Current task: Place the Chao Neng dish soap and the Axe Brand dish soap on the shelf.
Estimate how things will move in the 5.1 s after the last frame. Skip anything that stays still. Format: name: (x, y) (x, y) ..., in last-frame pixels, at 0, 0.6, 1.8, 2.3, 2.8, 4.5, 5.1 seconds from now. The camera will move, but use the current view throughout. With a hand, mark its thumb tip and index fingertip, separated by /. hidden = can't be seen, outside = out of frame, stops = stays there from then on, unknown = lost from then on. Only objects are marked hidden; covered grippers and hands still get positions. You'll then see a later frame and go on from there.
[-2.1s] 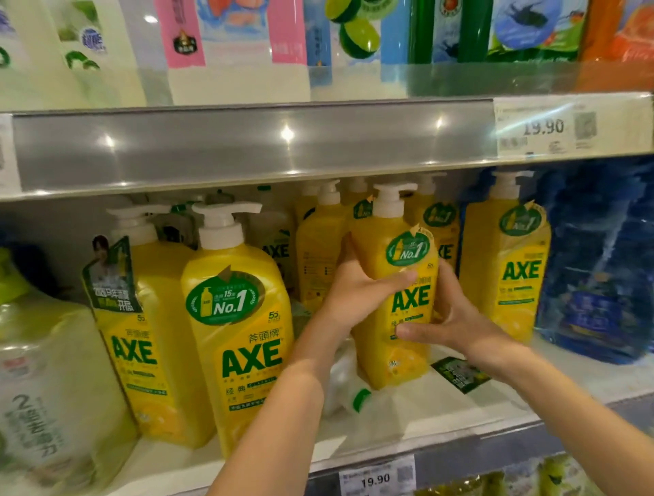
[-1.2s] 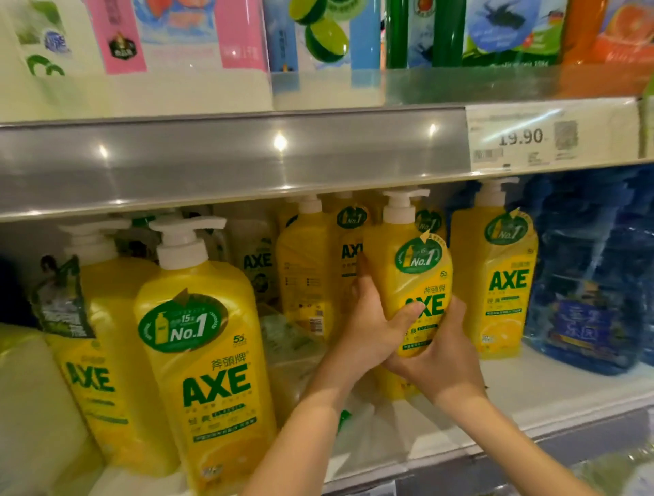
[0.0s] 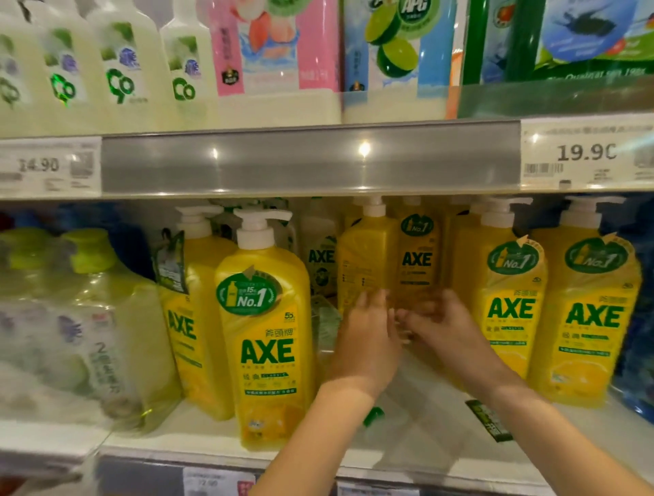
yellow AXE dish soap pump bottle: (368, 264) (369, 271) (418, 321) (425, 319) (418, 287) (408, 266) (408, 266)
white AXE dish soap pump bottle: (325, 343) (325, 343) (325, 343) (325, 343) (325, 343) (356, 365) (405, 313)
left hand: (391, 307)/(391, 289) (383, 349)/(368, 294) (485, 350)/(383, 273) (426, 331)/(413, 297) (399, 327)/(399, 303) (395, 358)/(401, 347) (437, 326)/(392, 262)
right hand: (395, 312)/(408, 299) (340, 291)/(382, 262) (456, 393)/(444, 337) (394, 407)/(430, 300) (394, 341)/(407, 290) (364, 394)/(351, 360) (421, 356)/(411, 281)

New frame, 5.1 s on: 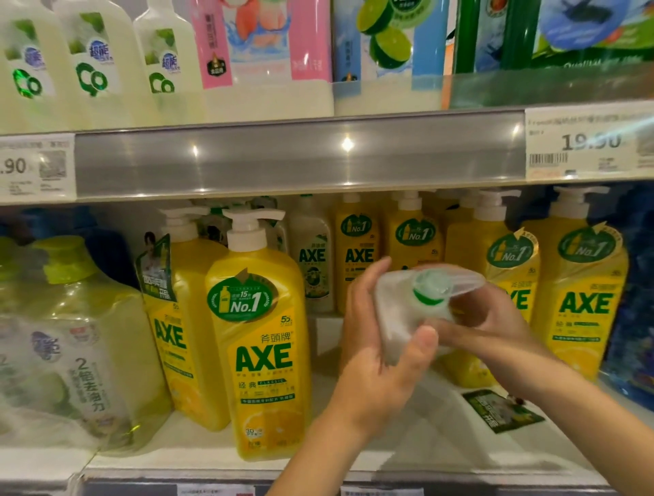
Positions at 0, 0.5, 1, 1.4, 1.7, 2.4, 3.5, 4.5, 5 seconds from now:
white AXE dish soap pump bottle: (411, 312) (376, 296) (340, 283) (317, 262) (313, 255) (302, 266) stops
yellow AXE dish soap pump bottle: (260, 346) (260, 346) (260, 346) (260, 346) (260, 346) (260, 346) (407, 326) (425, 295) (427, 296)
left hand: (442, 323)/(390, 259) (394, 345)/(349, 302) (376, 341)/(314, 312) (376, 341)/(319, 312) (377, 346)/(311, 315) (347, 364)/(361, 351) (418, 384)/(399, 314) (423, 335)/(393, 296) (242, 363)/(245, 383)
right hand: (427, 355)/(411, 278) (366, 307)/(379, 257) (334, 301)/(336, 287) (302, 289)/(319, 267) (301, 284)/(330, 254) (335, 291)/(323, 292) (405, 361)/(418, 309) (413, 370)/(426, 355) (244, 343)/(267, 303)

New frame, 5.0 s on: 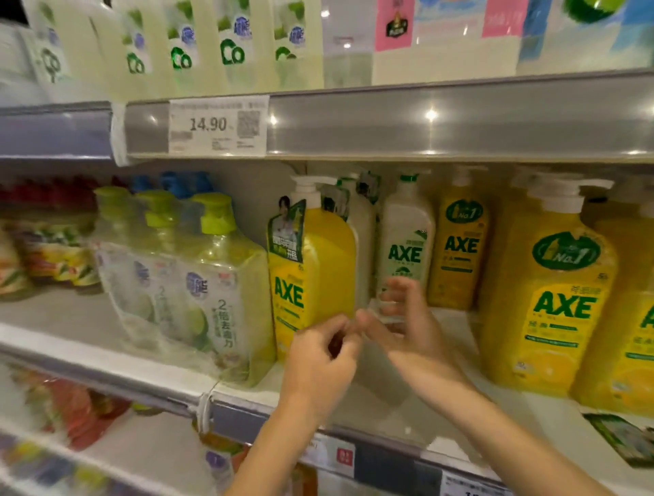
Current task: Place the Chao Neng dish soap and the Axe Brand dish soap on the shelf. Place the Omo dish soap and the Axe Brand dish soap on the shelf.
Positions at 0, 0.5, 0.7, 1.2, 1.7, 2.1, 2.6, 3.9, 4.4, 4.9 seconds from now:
yellow AXE pump bottle with promo tag: (312, 276) (309, 287) (330, 292) (452, 321) (473, 294) (465, 274) (466, 259) hidden hidden hidden
left hand: (354, 331)/(353, 350) (305, 341)/(309, 360) (319, 333)/(312, 336) (453, 368)/(426, 300) (472, 337)/(454, 274) (441, 340)/(432, 315) (441, 339)/(429, 307) outside outside unknown
right hand: (352, 313)/(376, 279) (290, 312)/(335, 277) (314, 319)/(359, 273) (457, 365)/(457, 301) (478, 325)/(445, 278) (455, 311)/(445, 283) (466, 316)/(448, 283) outside outside outside

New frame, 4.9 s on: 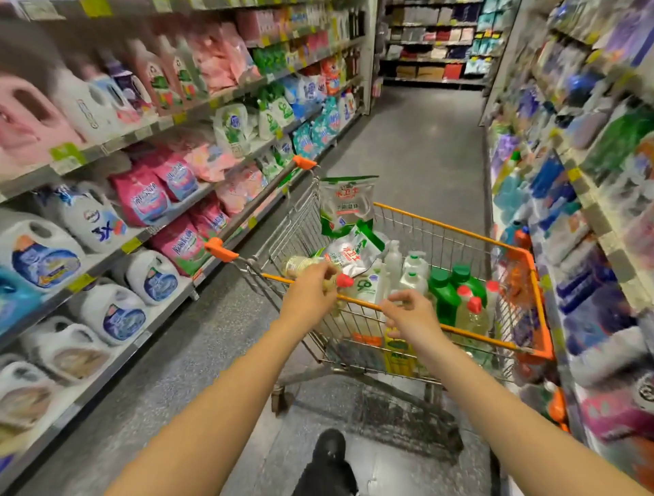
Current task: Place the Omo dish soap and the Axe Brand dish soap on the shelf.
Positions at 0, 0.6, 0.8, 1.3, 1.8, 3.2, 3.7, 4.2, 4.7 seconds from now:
OMO dish soap bottle with orange label and red cap: (310, 269) (319, 271) (324, 259) (326, 198) (459, 154) hidden hidden hidden hidden
left hand: (338, 287)/(340, 274) (317, 290)/(324, 260) (327, 277)/(322, 247) (333, 192)/(328, 187) (474, 127)/(478, 140) unknown
right hand: (378, 300)/(385, 297) (333, 273)/(342, 273) (330, 243)/(337, 249) (333, 208)/(338, 196) (457, 169)/(468, 162) unknown

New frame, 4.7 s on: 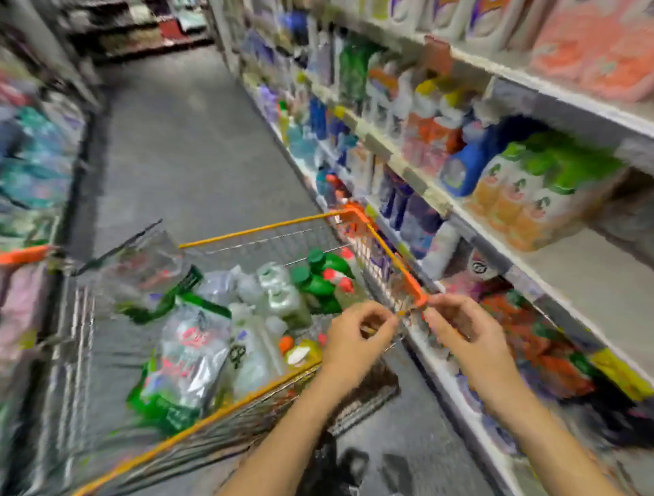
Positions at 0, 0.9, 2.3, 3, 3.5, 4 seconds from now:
yellow AXE dish soap pump bottle: (302, 358) (298, 362) (209, 202) (354, 271) hidden hidden
left hand: (396, 320)/(394, 326) (268, 336)/(273, 326) (248, 233)/(232, 196) (362, 247)/(381, 240) unknown
right hand: (422, 313)/(420, 306) (303, 371)/(289, 361) (156, 99)/(181, 93) (349, 272)/(413, 227) unknown

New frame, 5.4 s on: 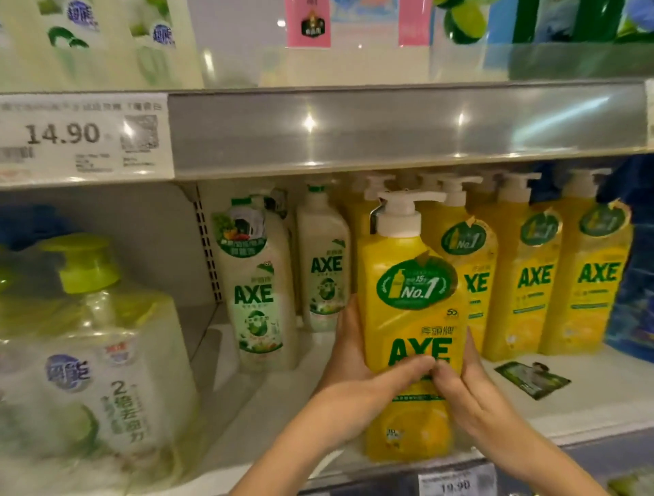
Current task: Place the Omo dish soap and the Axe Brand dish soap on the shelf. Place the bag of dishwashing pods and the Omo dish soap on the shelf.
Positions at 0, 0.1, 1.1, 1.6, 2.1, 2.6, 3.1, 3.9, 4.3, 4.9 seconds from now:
yellow AXE dish soap pump bottle: (411, 337) (412, 337) (393, 288) (391, 286) hidden hidden hidden hidden hidden hidden
left hand: (434, 365)/(380, 291) (432, 369)/(383, 294) (405, 298)/(375, 270) (364, 293)/(357, 294) outside unknown
right hand: (438, 370)/(430, 295) (433, 376)/(426, 303) (396, 309)/(427, 315) (387, 303)/(392, 319) unknown

